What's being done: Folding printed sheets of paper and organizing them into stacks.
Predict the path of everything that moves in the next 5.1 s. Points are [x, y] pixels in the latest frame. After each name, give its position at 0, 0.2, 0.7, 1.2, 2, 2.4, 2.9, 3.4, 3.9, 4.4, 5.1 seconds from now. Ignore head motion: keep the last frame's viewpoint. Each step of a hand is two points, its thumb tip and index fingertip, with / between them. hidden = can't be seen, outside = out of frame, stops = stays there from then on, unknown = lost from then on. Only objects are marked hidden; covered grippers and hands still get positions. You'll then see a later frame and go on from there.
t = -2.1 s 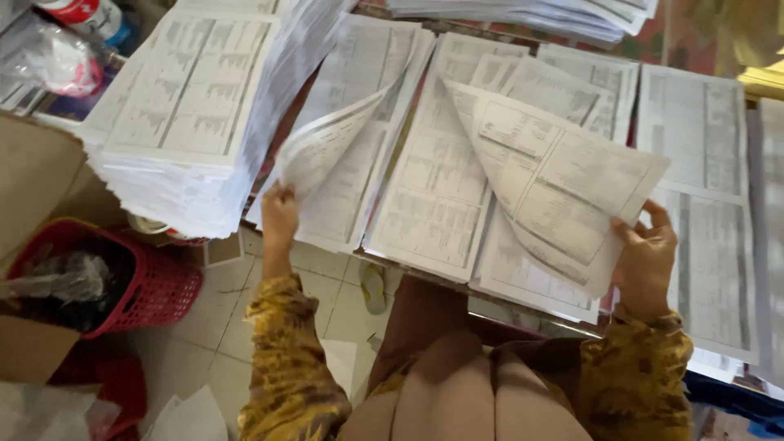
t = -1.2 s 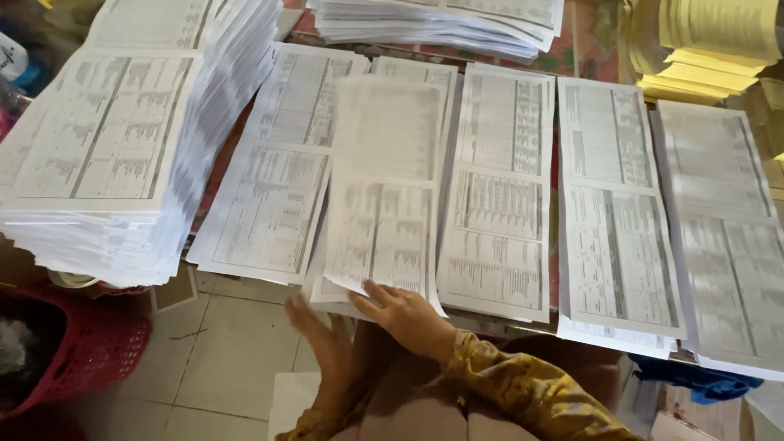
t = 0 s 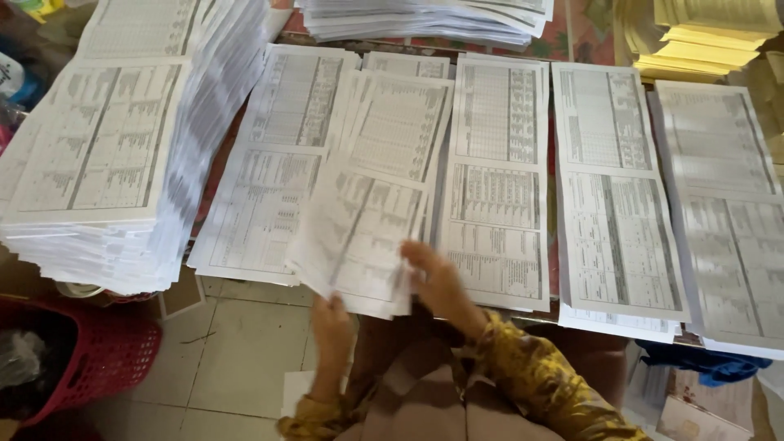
set of long printed sheets: [374, 190] [319, 200] [388, 273] [384, 280] [474, 240] [475, 243] [463, 253] [483, 249] [500, 222] [475, 248] [72, 73]
left hand: [332, 297]/[332, 291] [245, 311]/[245, 302] [204, 403]/[190, 338] [205, 293]/[209, 294] [322, 233]/[322, 228] [327, 214]/[324, 205] [355, 232]/[329, 227] [324, 220]/[328, 211] [331, 232]/[335, 238] [292, 250]/[292, 233] [35, 225]/[21, 206]
right hand: [409, 273]/[400, 246] [450, 248]/[446, 240] [564, 199]/[527, 203] [619, 233]/[555, 240] [640, 274]/[646, 287] [638, 267]/[648, 255] [610, 273]/[624, 259] [654, 275]/[650, 254] [648, 272]/[646, 293] [652, 250]/[662, 228] [625, 269]/[620, 266]

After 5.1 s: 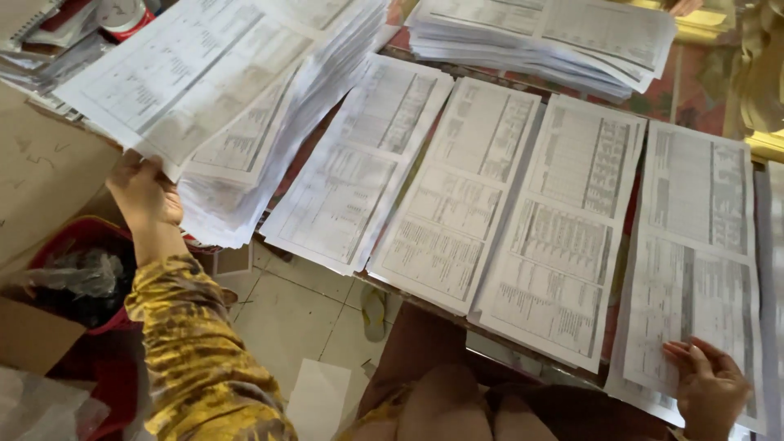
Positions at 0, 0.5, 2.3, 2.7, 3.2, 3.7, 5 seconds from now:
set of long printed sheets: [227, 49] [254, 57] hidden hidden hidden hidden [228, 99]
set of long printed sheets: outside outside [762, 303] [778, 293] [602, 233] [602, 216] [564, 178]
left hand: [164, 165]/[160, 146] [176, 182]/[181, 143] [633, 370]/[631, 368] [524, 343]/[534, 294] [494, 315]/[509, 302] [492, 345]/[511, 313] [392, 289]/[407, 283]
right hand: [693, 349]/[688, 345] [695, 349]/[689, 342] [666, 390]/[667, 369] outside [530, 327]/[538, 326] [580, 313]/[575, 299] [506, 241]/[502, 238]

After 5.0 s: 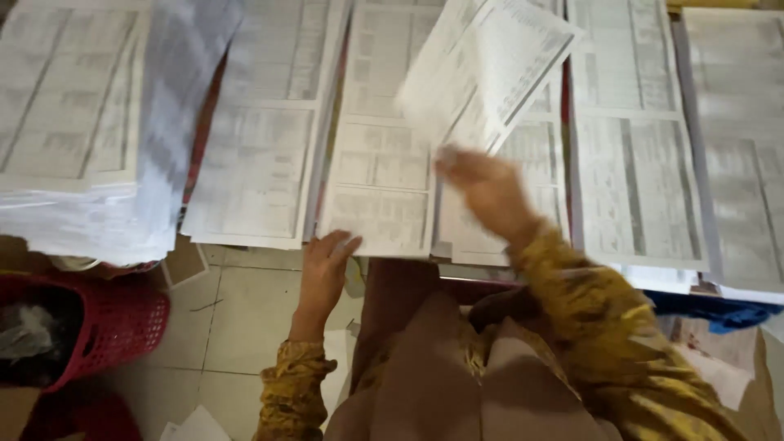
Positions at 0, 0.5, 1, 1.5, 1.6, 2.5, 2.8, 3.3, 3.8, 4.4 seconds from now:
set of long printed sheets: [484, 80] [391, 118] [415, 113] [419, 114] [416, 116] [431, 113] [441, 29] [345, 132] [349, 148] [339, 181]
left hand: [346, 250]/[359, 240] [313, 239]/[281, 191] [209, 209]/[218, 219] [264, 252]/[260, 229] [266, 252]/[260, 229] [241, 212]/[246, 203] [346, 232]/[363, 214] [319, 295]/[272, 287] [332, 268]/[359, 254] [224, 305]/[222, 286]
right hand: [441, 168]/[436, 166] [407, 177]/[409, 177] [466, 137]/[474, 113] [470, 140]/[475, 117] [466, 141]/[472, 118] [488, 133]/[502, 107] [521, 22]/outside [351, 250]/[318, 227] [344, 293]/[329, 261] [562, 190]/[516, 193]

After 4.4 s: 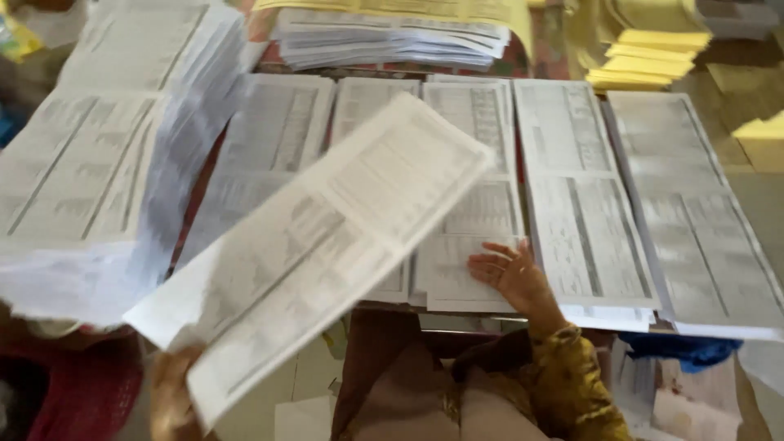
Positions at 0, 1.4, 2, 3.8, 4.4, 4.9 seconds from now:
set of long printed sheets: [325, 239] [571, 219] [495, 261] [389, 253] [90, 120] [86, 137]
left hand: [208, 363]/[207, 343] [281, 236]/[284, 224] [336, 252]/[313, 248] [200, 332]/[214, 300] [68, 232]/[53, 222] [60, 234]/[5, 254]
right hand: [522, 242]/[483, 245] [671, 276]/[680, 263] [605, 276]/[618, 260] [628, 257]/[612, 234] [593, 276]/[587, 276] [591, 274]/[585, 274]

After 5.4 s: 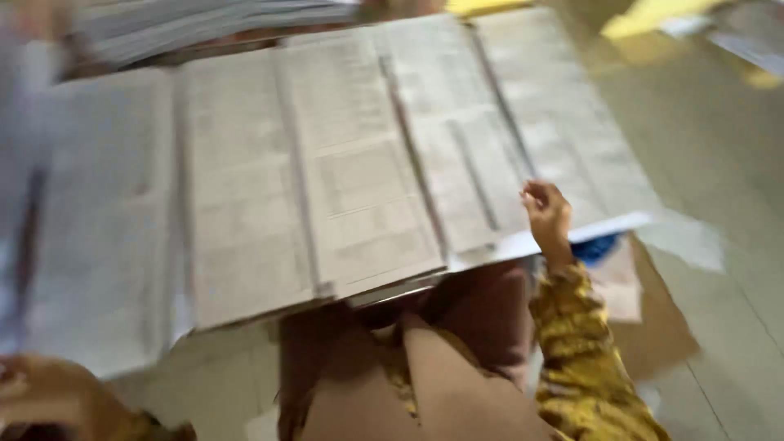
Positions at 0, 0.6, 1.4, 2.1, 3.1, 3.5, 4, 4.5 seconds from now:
set of long printed sheets: [557, 116] [590, 132] [500, 123] [336, 174] [340, 178] [341, 177] [333, 186] [327, 190]
left hand: [24, 373]/outside [467, 263]/[468, 224] [407, 280]/[387, 240] [317, 270]/[309, 246] [292, 310]/[292, 293] [305, 310]/[299, 293] [362, 276]/[370, 264] [371, 276]/[373, 270]
right hand: [527, 199]/[529, 186] [651, 202]/[655, 205] [561, 179]/[569, 144] [414, 231]/[413, 241] [379, 301]/[376, 274] [390, 267]/[385, 267] [426, 236]/[415, 194] [428, 226]/[418, 230]

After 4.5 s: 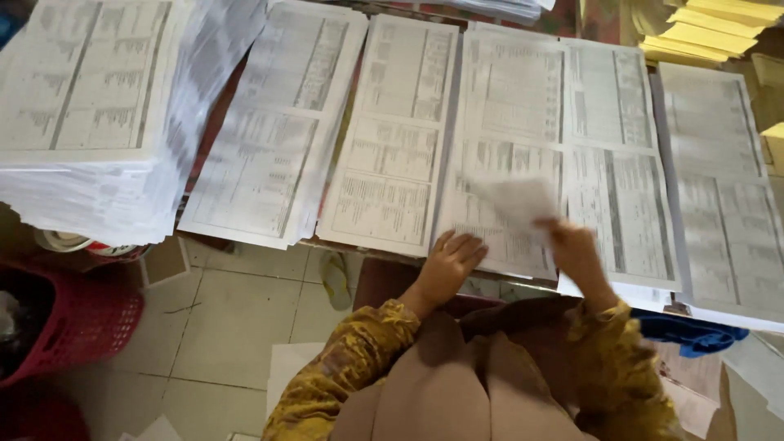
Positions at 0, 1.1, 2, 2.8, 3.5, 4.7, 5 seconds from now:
set of long printed sheets: [514, 153] [413, 138] [436, 135] [440, 140] [444, 140] [383, 151] [385, 152]
left hand: [480, 254]/[486, 249] [355, 228]/[351, 209] [235, 191]/[242, 190] [261, 241]/[265, 222] [247, 211]/[235, 197] [327, 293]/[292, 278] [337, 272]/[351, 260]
right hand: [554, 229]/[541, 230] [393, 235]/[392, 230] [480, 167]/[488, 151] [480, 174]/[487, 156] [484, 175]/[490, 159] [364, 250]/[335, 237] [370, 258]/[335, 230]

